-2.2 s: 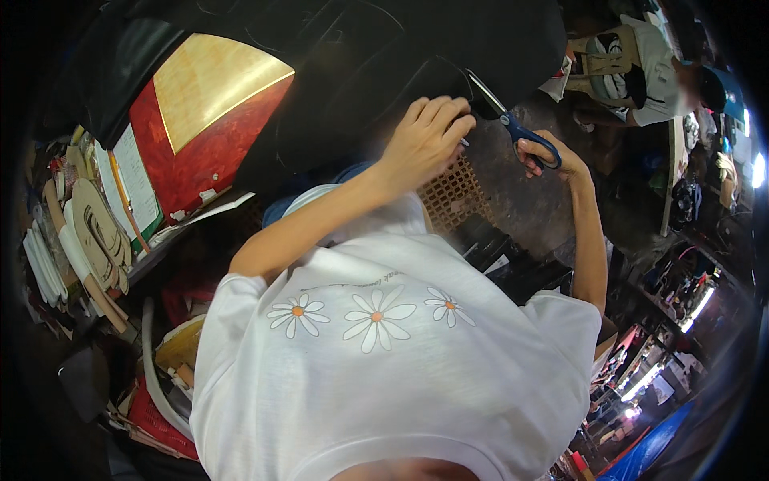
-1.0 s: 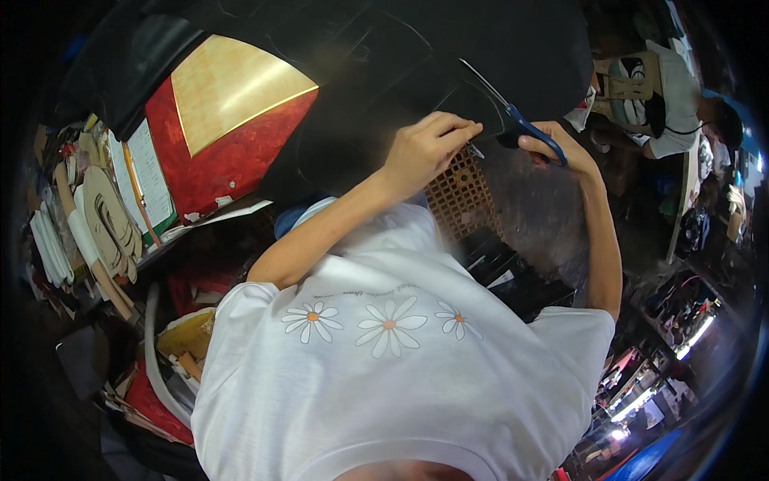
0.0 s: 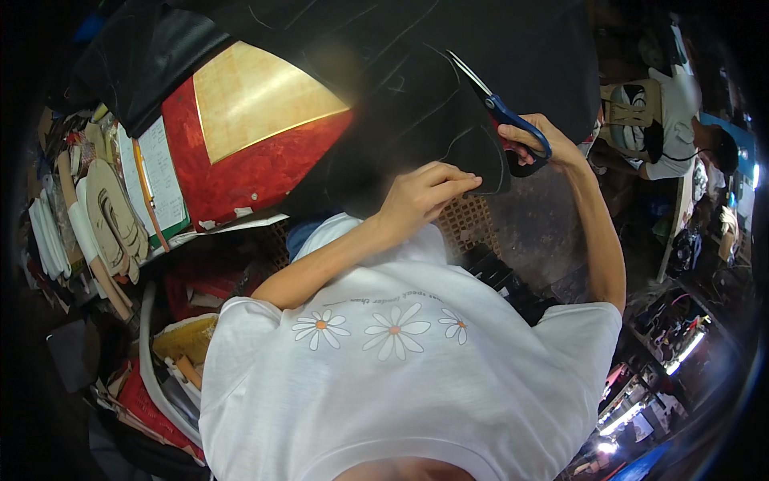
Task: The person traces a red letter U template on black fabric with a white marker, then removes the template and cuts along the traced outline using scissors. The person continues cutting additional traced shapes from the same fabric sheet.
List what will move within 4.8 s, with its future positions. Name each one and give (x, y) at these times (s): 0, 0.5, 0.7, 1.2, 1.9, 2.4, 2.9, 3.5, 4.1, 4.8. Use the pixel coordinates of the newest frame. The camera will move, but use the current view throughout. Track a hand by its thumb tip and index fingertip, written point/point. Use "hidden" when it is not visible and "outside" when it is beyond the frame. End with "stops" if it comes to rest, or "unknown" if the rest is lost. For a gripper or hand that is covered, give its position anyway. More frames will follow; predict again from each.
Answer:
blue-handled scissors: (494, 103) (472, 70) (469, 70) (443, 79) (413, 47) (438, 28) (465, 40) (488, 46) (504, 51) (523, 61)
black fabric sheet with traced outlines: (390, 48) (358, 26) (351, 23) (326, 6) outside outside outside outside (334, 15) (335, 24)
left hand: (452, 195)/(478, 182) (443, 202)/(467, 188) (428, 205)/(453, 190) (307, 165)/(299, 149) (273, 175)/(259, 153) (275, 188)/(267, 170) (304, 222)/(301, 211) (312, 247)/(313, 237) (333, 271)/(335, 261) (321, 275)/(319, 271)
right hand: (497, 123)/(511, 144) (475, 83)/(496, 111) (471, 94)/(492, 114) (438, 98)/(449, 127) (398, 45)/(376, 52) (432, 21)/(415, 49) (468, 33)/(447, 67) (492, 52)/(481, 89) (521, 56)/(499, 95) (529, 74)/(539, 106)

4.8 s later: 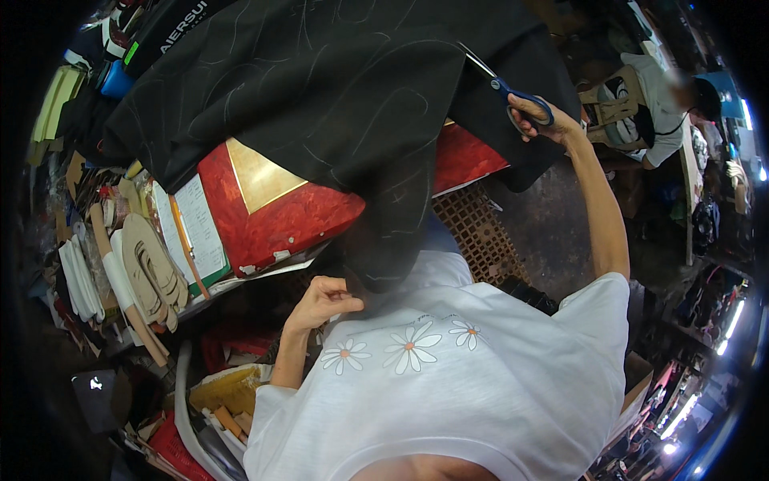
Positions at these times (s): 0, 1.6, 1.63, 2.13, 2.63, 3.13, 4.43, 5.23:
blue-handled scissors: (500, 85) (646, 180) (648, 191) (556, 186) (501, 167) (492, 160) (454, 161) (428, 152)
black fabric sheet with traced outlines: (342, 84) (375, 116) (375, 119) (372, 158) (367, 166) (364, 171) (351, 173) (334, 170)
left hand: (360, 304)/(358, 301) (310, 199)/(306, 191) (310, 209)/(306, 199) (371, 277)/(361, 262) (373, 294)/(363, 273) (376, 301)/(367, 275) (361, 310)/(353, 277) (338, 309)/(328, 271)
right hand: (507, 95)/(524, 120) (617, 159)/(629, 168) (620, 170)/(629, 179) (556, 206)/(559, 212) (512, 184)/(521, 198) (511, 166)/(508, 189) (461, 191)/(480, 193) (426, 174)/(450, 187)

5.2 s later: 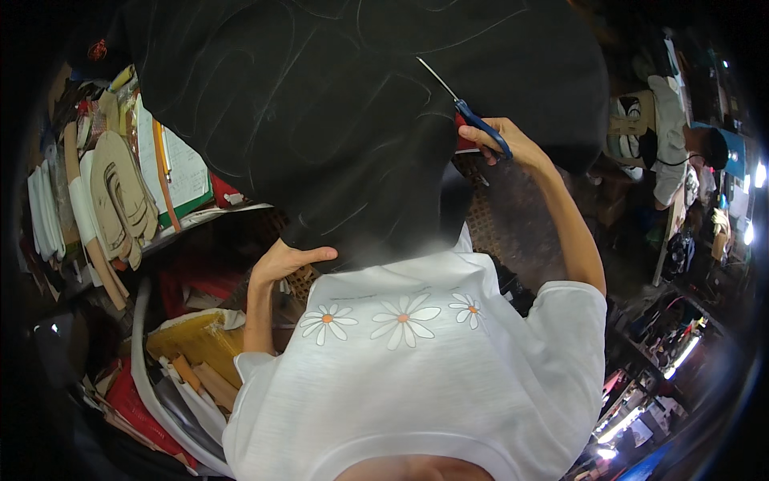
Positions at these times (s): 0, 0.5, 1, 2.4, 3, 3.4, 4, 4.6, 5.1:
blue-handled scissors: (463, 107) (427, 108) (443, 73) (506, 30) (512, 46) (603, 84) outside outside hidden
black fabric sheet with traced outlines: (354, 102) (347, 78) (357, 61) (373, 49) (360, 55) (356, 59) (373, 40) (345, 39) (388, 15)
left hand: (333, 255)/(324, 212) (273, 228)/(274, 189) (260, 233)/(260, 190) (252, 240)/(248, 197) (278, 238)/(276, 216) (233, 153)/(230, 142) outside (286, 78)/(293, 42) (275, 20)/(285, 2)
right hand: (458, 128)/(474, 147) (415, 107)/(396, 127) (431, 70)/(404, 75) (514, 17)/(477, 32) (505, 41)/(491, 66) (569, 78)/(573, 91) outside/(584, 6) outside unknown

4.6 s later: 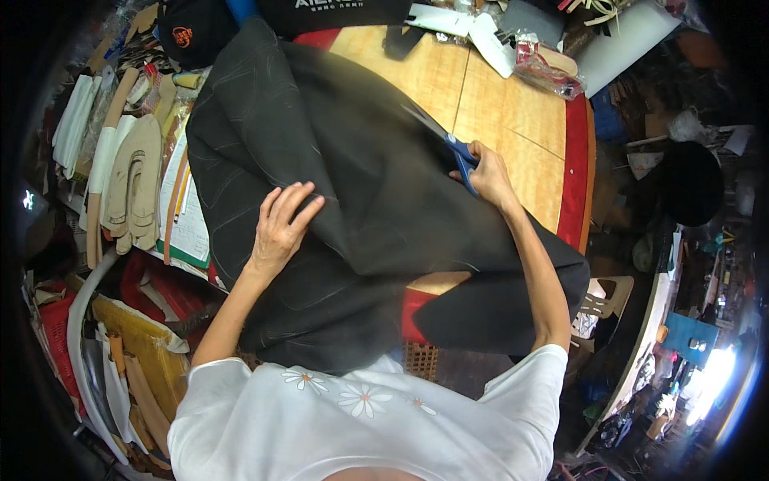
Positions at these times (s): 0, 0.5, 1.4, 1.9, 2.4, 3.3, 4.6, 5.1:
blue-handled scissors: (454, 144) (698, 175) (560, 365) (542, 346) (486, 396) (413, 398) (409, 383) (425, 365)
black fabric sheet with traced outlines: (367, 210) (418, 190) (438, 235) (446, 227) (422, 271) (376, 281) (379, 302) (379, 292)
left hand: (304, 221)/(321, 199) (322, 149)/(339, 137) (354, 345)/(361, 309) (353, 326)/(371, 309) (237, 332)/(252, 310) (406, 343)/(406, 335) (417, 351)/(417, 347) (419, 356)/(418, 351)
right hand: (453, 173)/(470, 156) (659, 168)/(674, 175) (546, 355)/(549, 363) (526, 338)/(535, 343) (468, 403)/(481, 400) (412, 415)/(392, 418) (388, 396)/(388, 402) (411, 380)/(406, 385)

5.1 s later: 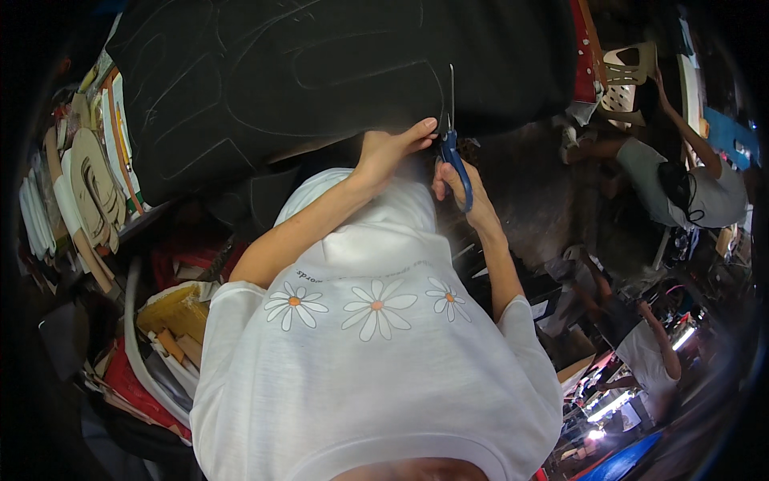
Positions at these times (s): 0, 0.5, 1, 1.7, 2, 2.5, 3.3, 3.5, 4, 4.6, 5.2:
blue-handled scissors: (449, 139) (458, 139) (454, 100) (445, 57) (444, 29) (438, 9) outside outside outside (420, 47) hidden
black fabric sheet with traced outlines: (336, 66) (337, 63) (336, 59) (328, 52) (326, 40) (320, 34) (309, 21) (307, 17) (304, 13) (293, 45) (258, 28)
left hand: (432, 123)/(430, 122) (429, 124)/(430, 124) (428, 127)/(431, 127) (423, 131)/(425, 123) (422, 131)/(422, 122) (420, 135)/(420, 125) (409, 146)/(409, 133) (403, 145)/(404, 135) (390, 154)/(393, 145) (339, 260)/(318, 245) (138, 41)/(143, 30)
right hand: (439, 163)/(440, 180) (445, 165)/(450, 181) (441, 119)/(437, 144) (436, 69)/(433, 97) (449, 39)/(445, 76) (436, 11)/(438, 46) outside outside outside (427, 75)/(449, 94) outside

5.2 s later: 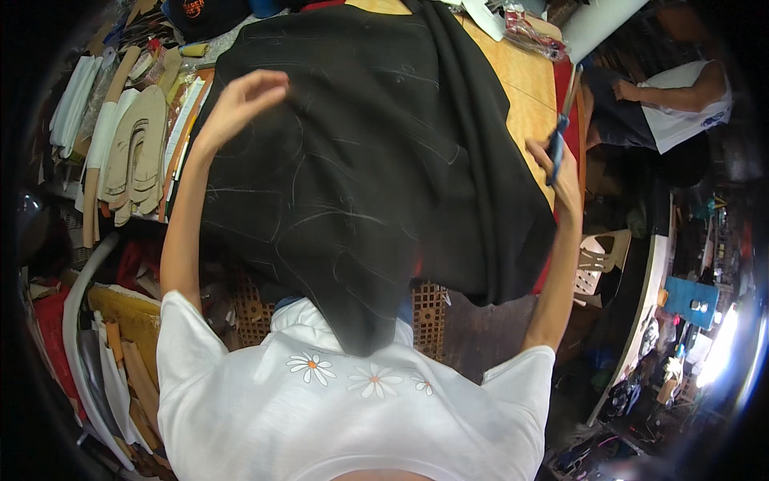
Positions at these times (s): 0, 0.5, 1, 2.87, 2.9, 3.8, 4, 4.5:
blue-handled scissors: (561, 126) (498, 69) (610, 162) (438, 234) (437, 233) (458, 194) (467, 175) (469, 153)
black fabric sheet with traced outlines: (367, 168) (372, 143) (416, 156) (380, 177) (379, 177) (379, 164) (378, 162) (379, 156)
left hand: (281, 96)/(284, 83) (322, 38)/(336, 13) (387, 8)/outside (347, 249)/(351, 236) (346, 248)/(350, 235) (336, 250)/(338, 235) stops
right hand: (527, 147)/(538, 149) (499, 93)/(509, 85) (596, 165)/(612, 179) (429, 239)/(417, 263) (428, 239)/(417, 263) (459, 194)/(444, 222) (471, 175)/(456, 205) (473, 144)/(458, 174)

